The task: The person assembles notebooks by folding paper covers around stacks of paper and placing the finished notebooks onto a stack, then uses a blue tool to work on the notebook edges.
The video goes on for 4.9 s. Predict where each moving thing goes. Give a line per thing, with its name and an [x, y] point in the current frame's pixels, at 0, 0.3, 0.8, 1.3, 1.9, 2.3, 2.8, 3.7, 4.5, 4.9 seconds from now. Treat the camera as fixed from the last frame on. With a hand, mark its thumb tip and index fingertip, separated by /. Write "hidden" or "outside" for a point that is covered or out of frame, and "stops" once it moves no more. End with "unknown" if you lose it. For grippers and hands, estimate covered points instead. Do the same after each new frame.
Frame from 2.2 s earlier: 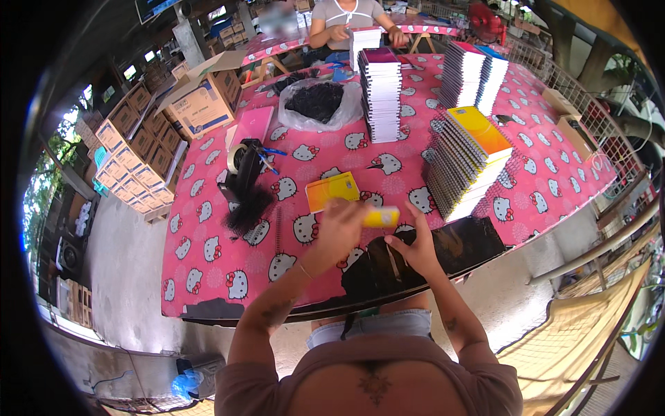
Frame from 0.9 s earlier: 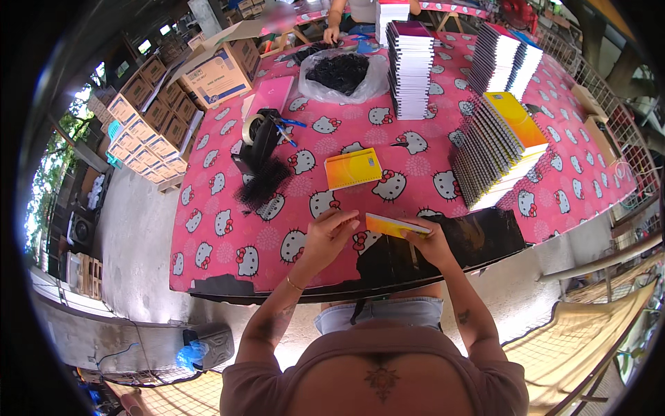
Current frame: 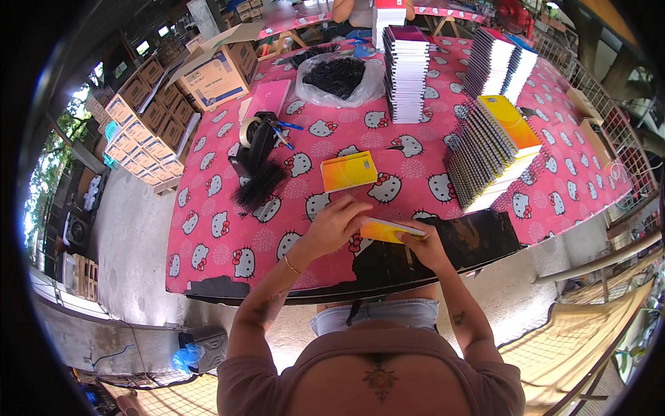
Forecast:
yellow-orange notebook: [391, 231] [395, 228] [389, 234] [394, 238] [396, 232] [407, 234] [406, 235] [410, 241] [512, 120] [512, 121]
black spiral coil: [324, 213] [341, 207] [353, 211] [368, 218] [379, 222] [390, 225] [392, 222] [391, 224] [500, 127] [499, 125]
left hand: [366, 222]/[368, 210] [378, 240]/[369, 208] [384, 238]/[370, 197] [399, 245]/[388, 201] [409, 264]/[406, 224] [411, 242]/[412, 218] [410, 235]/[410, 226] [406, 237]/[413, 227] [497, 137]/[510, 131] [365, 173]/[367, 162]
right hand: [398, 235]/[394, 225] [397, 232]/[395, 221] [393, 234]/[390, 222] [394, 236]/[390, 225] [401, 238]/[398, 227] [400, 238]/[400, 229] [425, 234]/[422, 228] [421, 233]/[426, 231] [532, 149]/[535, 136] [569, 208]/[575, 195]

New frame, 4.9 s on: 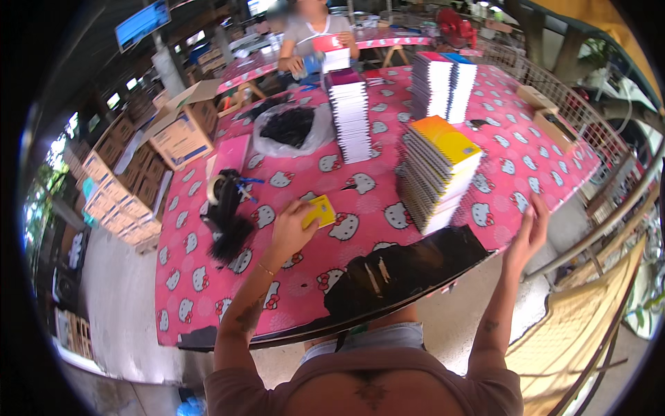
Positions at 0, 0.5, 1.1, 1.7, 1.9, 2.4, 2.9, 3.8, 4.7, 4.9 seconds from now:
yellow-orange notebook: [314, 214] [355, 267] [352, 264] [352, 264] [352, 263] [353, 263] [351, 264] [349, 266] [358, 260] [361, 265]
black spiral coil: hidden hidden hidden [245, 251] [248, 250] [251, 250] [279, 257] [280, 257] [319, 249] [324, 253]
left hand: [321, 216]/[321, 206] [340, 261]/[345, 249] [255, 244]/[252, 238] [258, 246]/[255, 242] [263, 245]/[259, 238] [263, 246]/[260, 235] [313, 265]/[311, 257] [325, 265]/[324, 254] [356, 291]/[344, 254] [357, 283]/[342, 247]
right hand: [520, 203]/[523, 190] [363, 263]/[367, 247] [361, 267]/[361, 251] [360, 268]/[358, 260] [360, 269]/[358, 261] [361, 269]/[358, 260] [361, 268]/[358, 260] [360, 268]/[358, 261] [363, 262]/[361, 255] [359, 267]/[355, 257]

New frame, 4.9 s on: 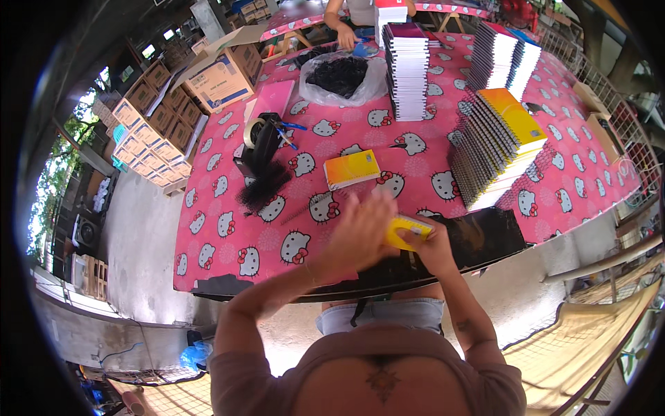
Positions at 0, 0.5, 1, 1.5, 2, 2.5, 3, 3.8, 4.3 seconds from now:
yellow-orange notebook: [403, 232] [408, 226] [408, 231] [406, 234] [413, 222] [526, 102] [515, 112] stops
black spiral coil: [364, 212] [382, 217] [384, 223] [388, 221] [408, 212] [506, 111] [505, 113] stops
left hand: [394, 251]/[386, 208] [411, 249]/[404, 205] [409, 235]/[410, 214] [410, 232]/[409, 222] [408, 224]/[406, 211] [507, 78]/[506, 64] [369, 164]/[369, 155] [355, 174]/[355, 172] [353, 168]/[352, 167]
right hand: [399, 233]/[397, 222] [401, 231]/[398, 220] [400, 238]/[401, 224] [426, 230]/[421, 224] [424, 227]/[432, 212] [538, 110]/[535, 93] [498, 139]/[510, 103] [405, 218]/[405, 196] [389, 206]/[391, 188]

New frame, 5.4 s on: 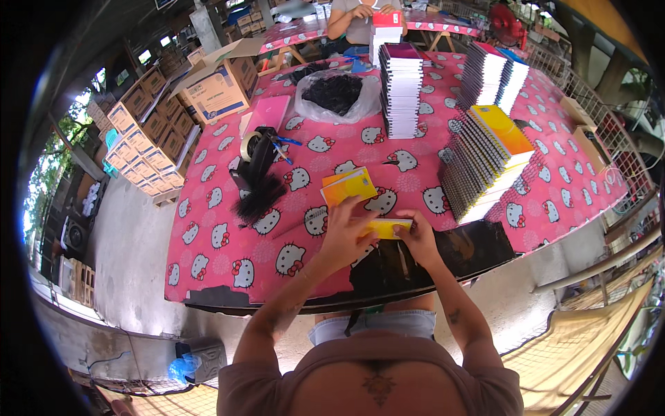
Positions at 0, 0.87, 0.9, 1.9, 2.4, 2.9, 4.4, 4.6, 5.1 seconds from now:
black spiral coil: hidden [318, 226] [317, 226] [322, 212] [327, 217] [348, 220] [375, 229] stops
left hand: [364, 226]/[371, 212] [341, 232]/[341, 220] [341, 231]/[340, 219] [358, 223]/[356, 201] [356, 233]/[349, 204] [369, 249]/[352, 208] [396, 243]/[395, 222] [396, 237]/[395, 226] [401, 238]/[401, 226]
right hand: [392, 230]/[395, 211] [390, 236]/[387, 226] [389, 236]/[386, 226] [391, 236]/[388, 224] [389, 240]/[386, 228] [386, 242]/[387, 225] [388, 240]/[393, 209] [399, 241]/[401, 218] [410, 239]/[407, 230]

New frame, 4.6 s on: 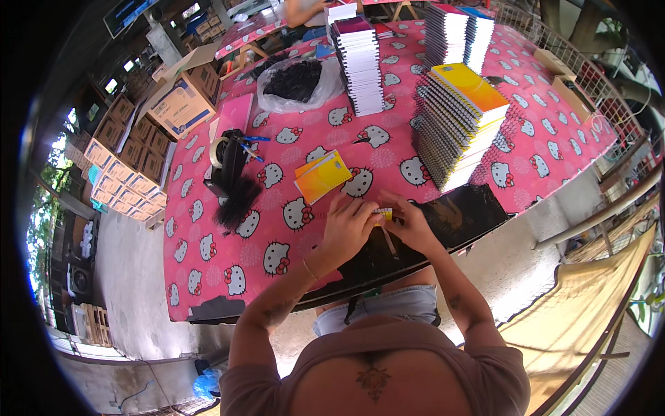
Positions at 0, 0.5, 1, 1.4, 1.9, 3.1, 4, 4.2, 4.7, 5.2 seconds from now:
yellow-orange notebook: [374, 216] [370, 218] [379, 220] [387, 163] [468, 82] stops
yellow-orange notebook: [323, 178] [323, 178] [323, 178] [323, 178] [323, 178] [347, 184] [362, 216] stops
black spiral coil: [355, 212] [356, 211] [365, 210] [383, 164] [455, 87] stops
black spiral coil: hidden hidden hidden hidden hidden hidden hidden hidden [239, 210] [290, 228]
left hand: [378, 217]/[376, 205] [383, 217]/[381, 205] [380, 219]/[378, 207] [375, 172]/[378, 160] [455, 99]/[469, 90] [335, 196]/[335, 183] [256, 203]/[252, 196] [256, 206]/[252, 198] [252, 204]/[247, 196] [323, 223]/[320, 212]
right hand: [383, 220]/[381, 196] [394, 216]/[390, 208] [393, 215]/[395, 207] [448, 183]/[453, 169] [504, 110]/[503, 94] [389, 200]/[388, 180] [376, 216]/[372, 207] [374, 222]/[369, 211] stops

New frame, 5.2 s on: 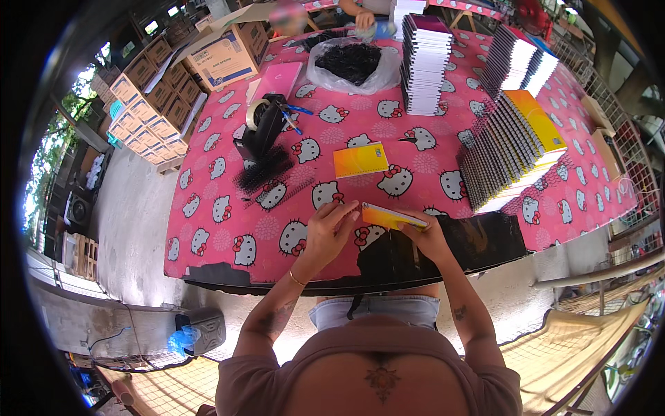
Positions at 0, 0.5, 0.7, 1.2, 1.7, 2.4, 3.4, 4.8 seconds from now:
yellow-orange notebook: [394, 218] [394, 217] [394, 218] [402, 216] [401, 223] [410, 220] [407, 232] [542, 120]
black spiral coil: [320, 211] [317, 201] [320, 200] [358, 194] [381, 204] [384, 209] [389, 215] [528, 120]
left hand: [355, 214]/[355, 202] [351, 205]/[353, 199] [360, 206]/[360, 193] [388, 237]/[373, 197] [390, 255]/[386, 213] [413, 245]/[410, 201] [409, 231]/[413, 221] [405, 91]/[402, 87]
right hand: [401, 226]/[396, 211] [401, 224]/[395, 211] [401, 223]/[396, 212] [405, 221]/[402, 208] [403, 227]/[398, 214] [405, 228]/[400, 212] [427, 237]/[424, 223] [594, 155]/[599, 136]

